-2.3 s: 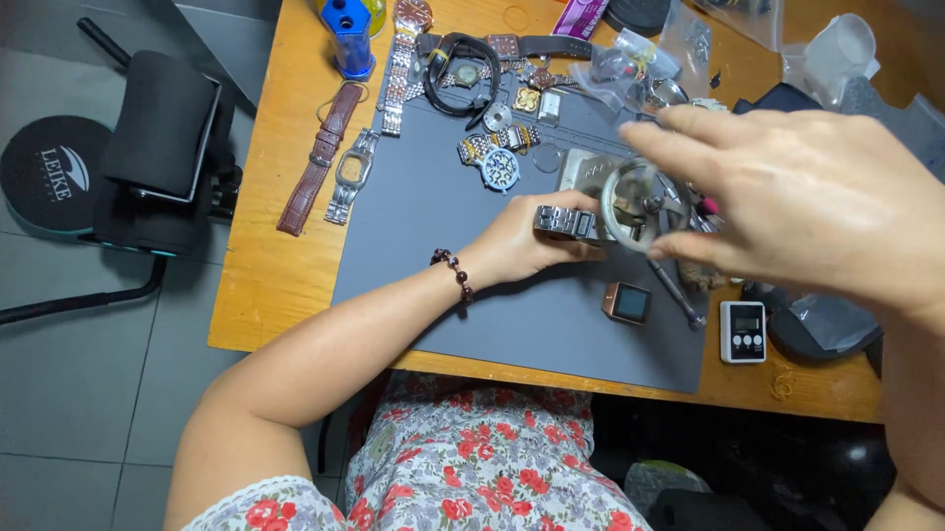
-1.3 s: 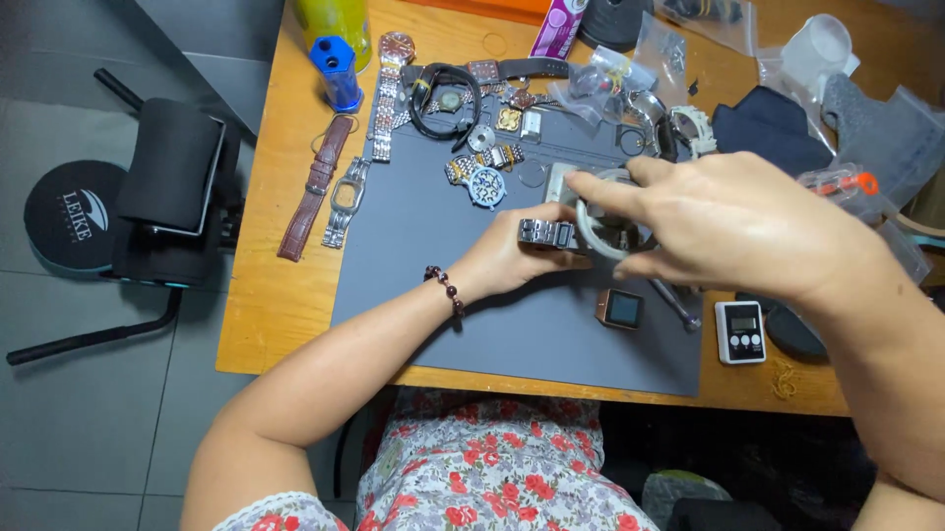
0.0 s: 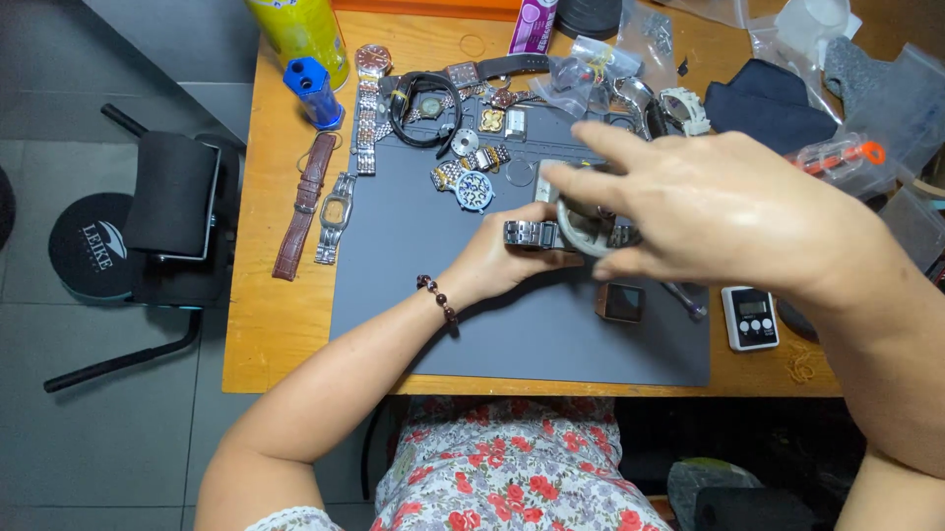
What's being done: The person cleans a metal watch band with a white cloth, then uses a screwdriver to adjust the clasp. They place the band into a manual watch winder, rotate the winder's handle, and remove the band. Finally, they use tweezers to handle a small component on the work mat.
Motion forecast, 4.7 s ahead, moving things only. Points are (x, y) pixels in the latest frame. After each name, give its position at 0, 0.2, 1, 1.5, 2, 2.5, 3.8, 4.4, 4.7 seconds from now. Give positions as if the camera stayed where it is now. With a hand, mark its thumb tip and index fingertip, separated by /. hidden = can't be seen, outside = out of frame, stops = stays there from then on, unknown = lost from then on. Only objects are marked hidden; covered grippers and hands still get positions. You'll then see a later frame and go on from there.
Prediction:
grey metal watch press with handwheel: (582, 215) (575, 203) (601, 210) (626, 198) (599, 194) (573, 197) (530, 184) (574, 189) (585, 212)
left hand: (566, 268)/(570, 224) (566, 268)/(569, 232) (570, 267)/(577, 234) (572, 273)/(582, 232) (570, 264)/(578, 228) (564, 261)/(569, 221) (560, 264)/(558, 242) (567, 266)/(571, 232) (572, 263)/(573, 232)
right hand: (623, 263)/(555, 161) (539, 256)/(621, 186) (647, 260)/(579, 169) (673, 241)/(603, 176) (639, 256)/(588, 187) (633, 256)/(574, 195) (526, 199)/(526, 155) (538, 213)/(645, 200) (656, 245)/(562, 170)

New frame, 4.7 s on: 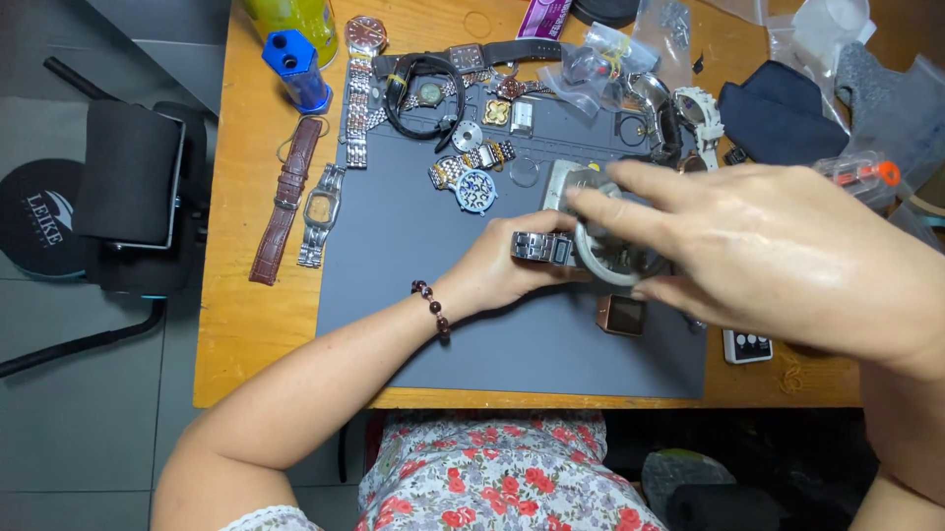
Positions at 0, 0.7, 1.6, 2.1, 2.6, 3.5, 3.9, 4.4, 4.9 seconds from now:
grey metal watch press with handwheel: (602, 233) (603, 218) (606, 229) (612, 238) (618, 236) (599, 208) (612, 235) (637, 237) (631, 238)
right hand: (677, 275)/(581, 185) (569, 266)/(683, 251) (683, 296)/(583, 203) (668, 301)/(593, 186) (631, 308)/(614, 172) (543, 228)/(665, 215) (609, 309)/(619, 179) (643, 282)/(690, 134) (623, 295)/(618, 164)

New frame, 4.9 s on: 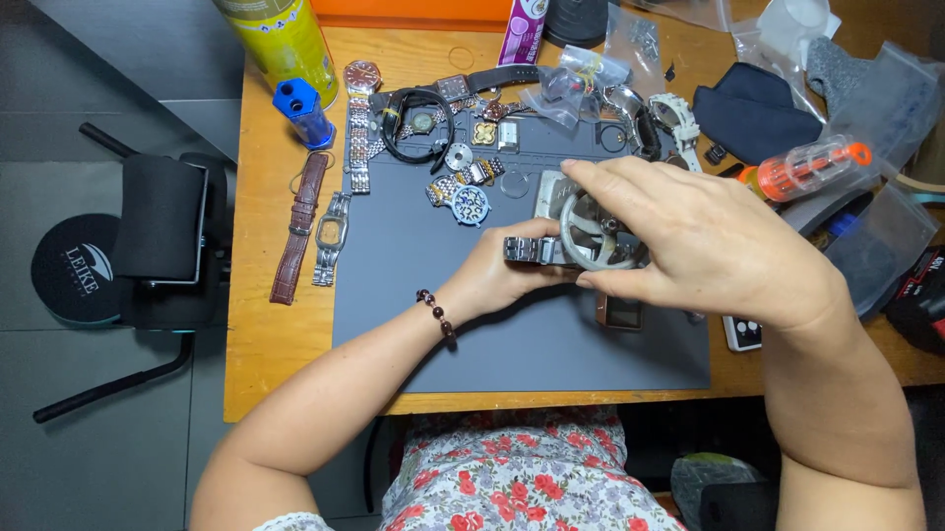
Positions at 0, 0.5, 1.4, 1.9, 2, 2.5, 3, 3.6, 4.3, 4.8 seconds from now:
silver metal-band watch: (540, 251) (543, 262) (539, 264) (564, 256) (563, 257) (556, 249) (554, 246) (553, 245) (553, 246) (547, 238)
grey metal watch press with handwheel: (594, 226) (599, 229) (595, 226) (703, 164) (756, 114) (766, 7) (757, 8) (745, 24) (746, 23) (710, 71)
left hand: (568, 280)/(570, 246) (575, 295)/(581, 252) (586, 293)/(585, 261) (581, 288)/(585, 242) (579, 289)/(582, 244) (573, 279)/(576, 237) (571, 275)/(573, 233) (571, 275)/(573, 234) (569, 276)/(571, 234) (569, 264)/(563, 217)
right hand: (594, 279)/(573, 162) (604, 276)/(575, 171) (612, 252)/(631, 178) (797, 169)/(772, 94) (897, 98)/(851, 26) outside outside outside outside (601, 250)/(596, 191)

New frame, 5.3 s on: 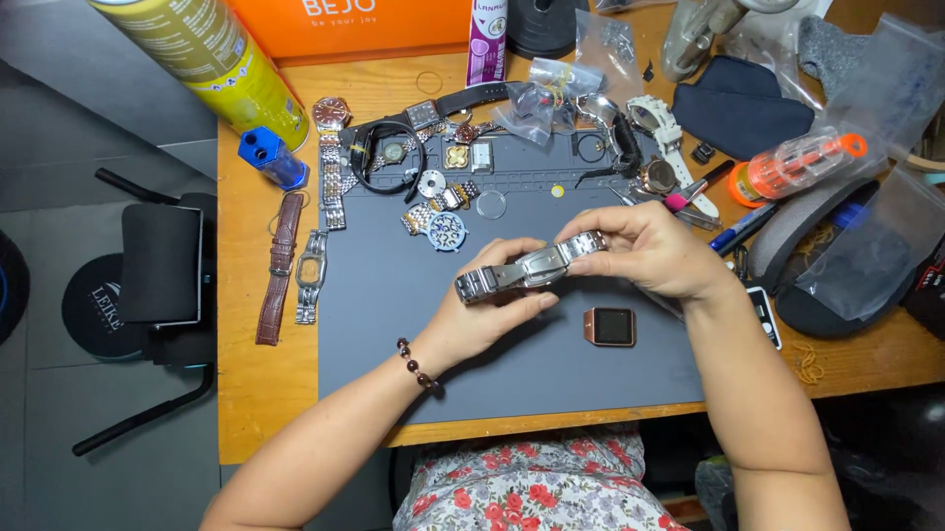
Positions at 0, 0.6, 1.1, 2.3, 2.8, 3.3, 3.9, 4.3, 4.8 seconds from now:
silver metal-band watch: (532, 267) (548, 331) (504, 281) (393, 223) (392, 222) (424, 229) (527, 319) (521, 321) (370, 208)
metal tweezers: hidden hidden (664, 219) (664, 219) (686, 215) (780, 157) (674, 196) (676, 197) (593, 272)
left hand: (552, 305)/(540, 242) (546, 316)/(559, 314) (506, 268)/(525, 260) (388, 209)/(414, 190) (388, 207)/(410, 190) (420, 214)/(446, 195) (522, 304)/(539, 297) (524, 303)/(542, 301) (366, 195)/(389, 173)
right hand: (577, 272)/(564, 242) (584, 312)/(561, 292) (708, 228)/(705, 189) (728, 223)/(721, 203) (711, 233)/(738, 237) (751, 202)/(753, 144) (662, 192)/(650, 189) (662, 198)/(651, 199) (580, 291)/(572, 263)

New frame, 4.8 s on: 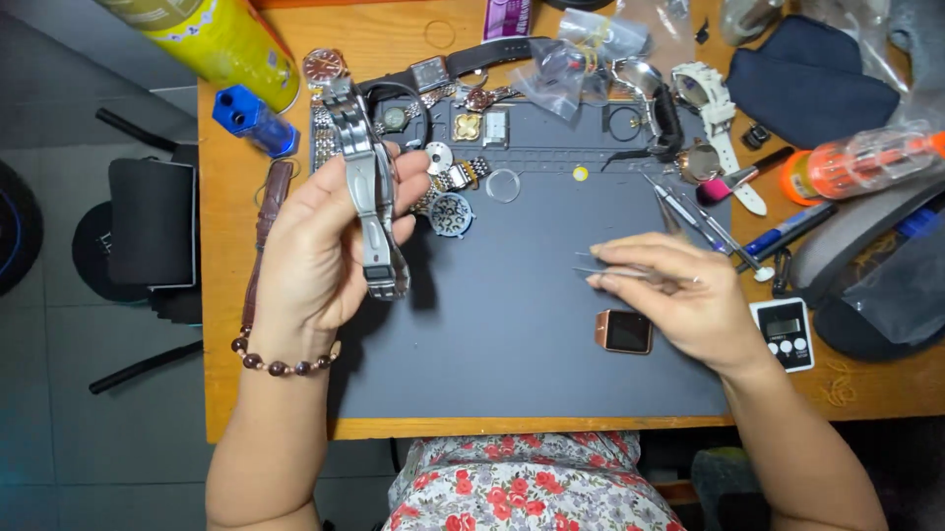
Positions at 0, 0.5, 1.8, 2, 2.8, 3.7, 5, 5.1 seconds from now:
silver metal-band watch: (366, 189) (363, 199) (514, 260) (515, 262) (517, 261) (511, 256) (484, 237) (485, 235)
metal tweezers: (628, 270) (607, 307) (625, 169) (622, 166) (619, 166) (608, 169) (553, 228) (551, 220)
left hand: (361, 174)/(389, 146) (357, 183)/(385, 159) (512, 237)/(536, 225) (513, 240)/(538, 230) (519, 244)/(538, 228) (515, 238)/(531, 223) (489, 222)/(504, 199) (489, 223)/(504, 199)
right hand: (609, 290)/(603, 257) (588, 316)/(577, 291) (587, 180)/(590, 164) (587, 178)/(587, 159) (583, 176)/(583, 160) (577, 187)/(579, 161) (586, 239)/(566, 214) (583, 235)/(562, 213)

